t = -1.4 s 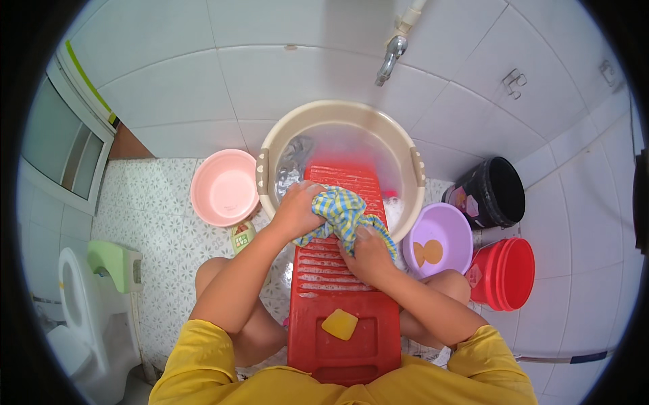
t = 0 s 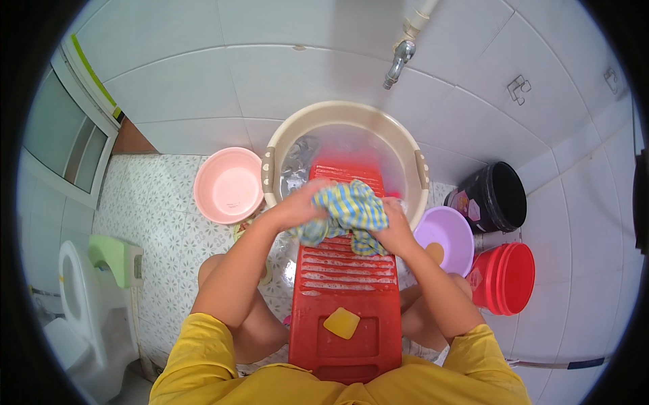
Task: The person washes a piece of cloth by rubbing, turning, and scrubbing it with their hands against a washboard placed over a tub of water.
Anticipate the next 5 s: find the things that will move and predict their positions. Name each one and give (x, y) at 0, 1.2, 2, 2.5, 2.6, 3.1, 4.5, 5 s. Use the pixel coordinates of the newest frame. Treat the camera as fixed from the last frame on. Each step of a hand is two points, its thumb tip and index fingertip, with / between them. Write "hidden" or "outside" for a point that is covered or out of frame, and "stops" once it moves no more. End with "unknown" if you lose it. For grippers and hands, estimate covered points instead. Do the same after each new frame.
blue and yellow checkered cloth: (350, 214) (349, 197) (342, 217) (341, 214) (341, 207) (346, 208) (347, 199) (347, 221)
left hand: (325, 209)/(329, 191) (334, 191)/(338, 177) (341, 235)/(332, 198) (334, 225)/(325, 197) (338, 220)/(328, 193) (337, 218)/(330, 192) (336, 213)/(334, 188) (338, 211)/(329, 199)
right hand: (365, 225)/(370, 197) (364, 192)/(361, 174) (353, 200)/(360, 199) (354, 220)/(359, 196) (356, 195)/(359, 171) (358, 199)/(361, 188) (360, 199)/(360, 184) (351, 248)/(362, 219)

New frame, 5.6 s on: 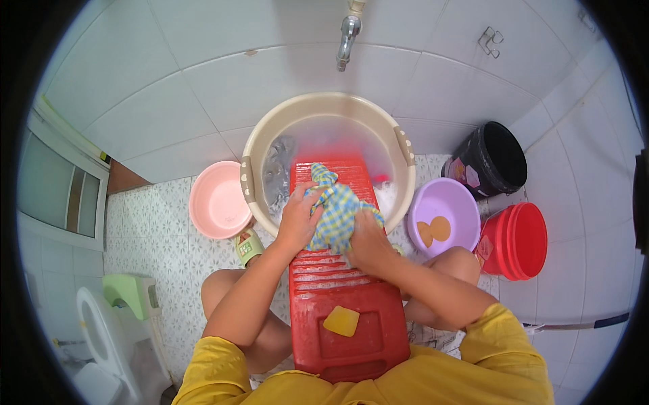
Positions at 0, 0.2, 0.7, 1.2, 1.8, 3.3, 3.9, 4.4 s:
blue and yellow checkered cloth: (336, 213) (334, 189) (334, 204) (335, 200) (337, 192) (332, 205) (327, 210) (335, 198)
left hand: (323, 205)/(322, 185) (319, 198)/(317, 181) (319, 198)/(321, 184) (328, 202)/(323, 188) (314, 200)/(310, 174) (325, 212)/(316, 194) stops
right hand: (342, 235)/(345, 210) (344, 179)/(343, 160) (343, 227)/(349, 200) (337, 215)/(335, 193) (350, 164)/(343, 161) (342, 201)/(345, 187) (337, 207)/(337, 192) (341, 162)/(341, 163)

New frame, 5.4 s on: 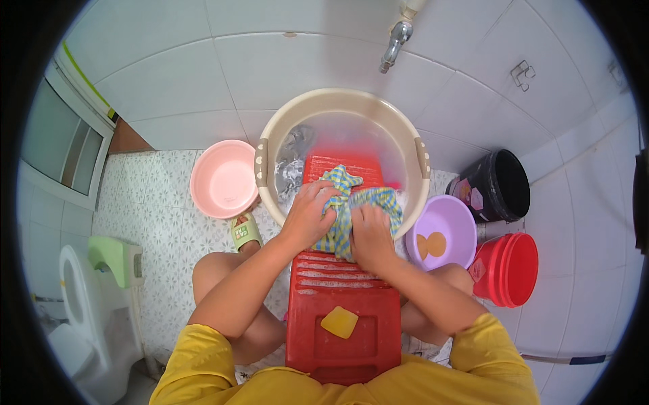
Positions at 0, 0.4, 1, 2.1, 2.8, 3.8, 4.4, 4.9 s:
blue and yellow checkered cloth: (346, 213) (346, 200) (357, 201) (348, 214) (354, 215) (348, 205) (351, 201) (345, 204)
left hand: (332, 210)/(338, 192) (331, 204)/(335, 188) (344, 201)/(338, 188) (337, 212)/(337, 199) (342, 207)/(347, 180) (349, 211)/(338, 182) (333, 209)/(332, 184) (342, 207)/(336, 182)
right hand: (356, 231)/(353, 209) (359, 191)/(360, 175) (362, 182)/(362, 165) (361, 239)/(366, 224) (369, 213)/(370, 196) (359, 186)/(359, 177) (362, 179)/(362, 186) (361, 194)/(363, 185)

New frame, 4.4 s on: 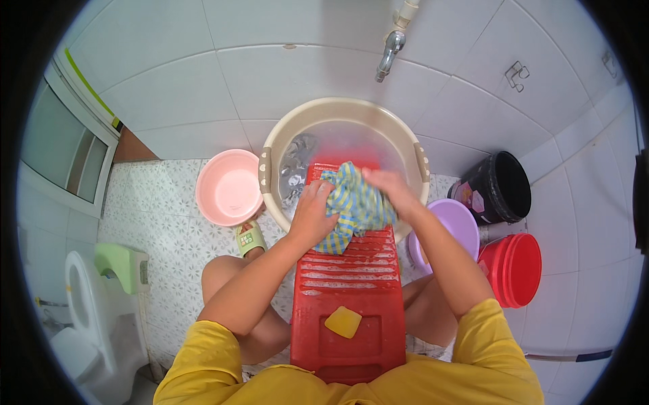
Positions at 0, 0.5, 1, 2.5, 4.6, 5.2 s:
left hand: (334, 214)/(333, 189) (344, 211)/(337, 188) (345, 207)/(337, 184) (334, 203)/(331, 193) (349, 203)/(355, 185) (319, 206)/(348, 177)
right hand: (362, 184)/(363, 191) (362, 199)/(364, 190) (359, 182)/(359, 168) (348, 222)/(350, 215) (393, 163)/(384, 145) (401, 170)/(392, 169)

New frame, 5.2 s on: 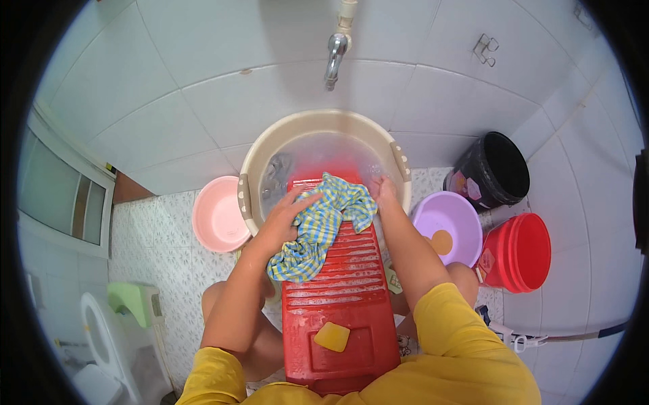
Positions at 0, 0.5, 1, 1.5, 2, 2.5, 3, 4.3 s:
blue and yellow checkered cloth: (321, 223) (316, 233) (316, 257) (333, 250) (322, 218) (326, 240) (326, 237) (339, 224)
left hand: (296, 225)/(317, 192) (304, 213)/(315, 196) (310, 267)/(311, 215) (323, 280)/(324, 240) (301, 221)/(301, 197) (327, 247)/(325, 216) (336, 271)/(325, 249) (331, 251)/(323, 234)
right hand: (381, 172)/(372, 172) (333, 194)/(321, 180) (338, 246)/(333, 226) (326, 241)/(327, 219) (314, 195)/(309, 175) (336, 226)/(330, 202) (340, 248)/(335, 219) (349, 192)/(349, 180)

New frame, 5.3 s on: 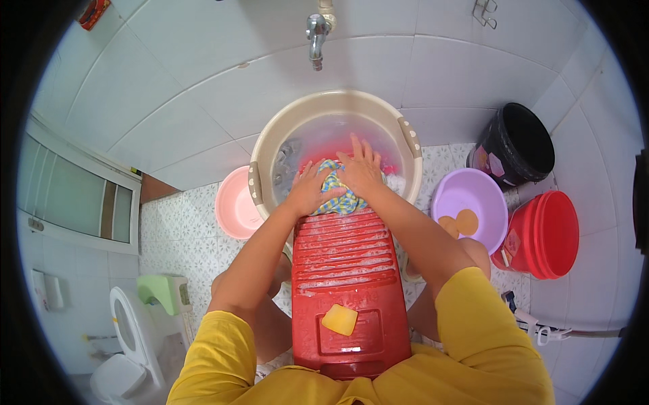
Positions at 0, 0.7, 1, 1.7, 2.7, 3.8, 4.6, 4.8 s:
blue and yellow checkered cloth: (339, 189) (333, 187) (335, 201) (334, 220) (347, 207) (346, 240) (335, 193) (336, 197)
left hand: (341, 200)/(332, 167) (344, 190)/(325, 167) (341, 220)/(328, 186) (345, 240)/(335, 207) (356, 221)/(337, 183) (350, 272)/(340, 223) (329, 216)/(326, 180) (320, 193)/(322, 179)
right hand: (340, 172)/(343, 159) (339, 173)/(346, 164) (334, 192)/(338, 188) (343, 219)/(342, 196) (346, 199)/(348, 178) (349, 242)/(352, 218) (351, 214)/(352, 179) (354, 195)/(353, 171)

